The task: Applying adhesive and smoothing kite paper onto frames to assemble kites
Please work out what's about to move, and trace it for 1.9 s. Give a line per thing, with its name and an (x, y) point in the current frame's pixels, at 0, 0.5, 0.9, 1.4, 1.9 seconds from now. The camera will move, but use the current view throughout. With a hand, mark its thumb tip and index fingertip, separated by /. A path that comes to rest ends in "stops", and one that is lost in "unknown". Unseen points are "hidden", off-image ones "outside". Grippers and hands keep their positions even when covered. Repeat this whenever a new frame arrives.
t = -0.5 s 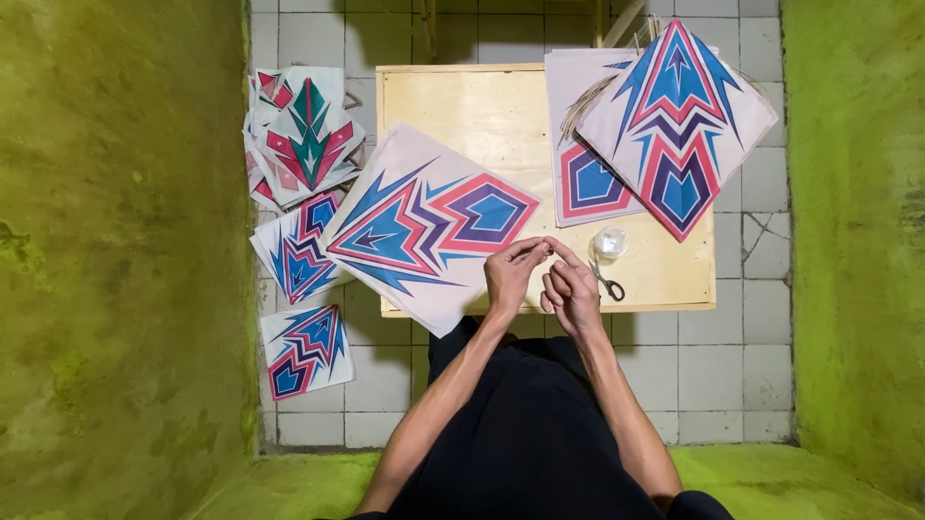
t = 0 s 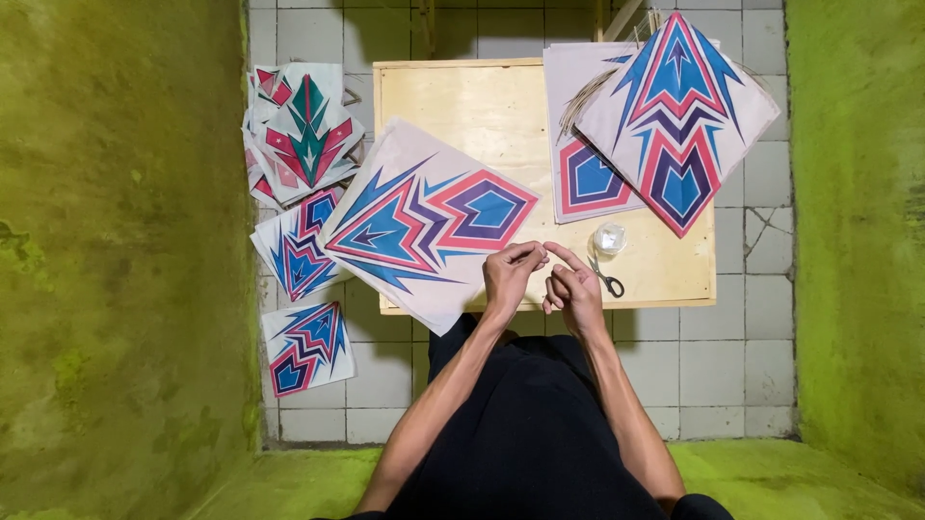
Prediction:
thin kite string: (545, 246) (558, 251) (556, 258) (564, 266) (553, 268)
left hand: (545, 252)/(544, 244) (551, 255)/(555, 251) (551, 258)/(550, 269) (564, 267)/(572, 257) (548, 271)/(553, 267)
right hand: (555, 269)/(547, 243) (568, 265)/(560, 250) (580, 258)/(575, 259) (570, 263)/(571, 274) (553, 264)/(547, 276)

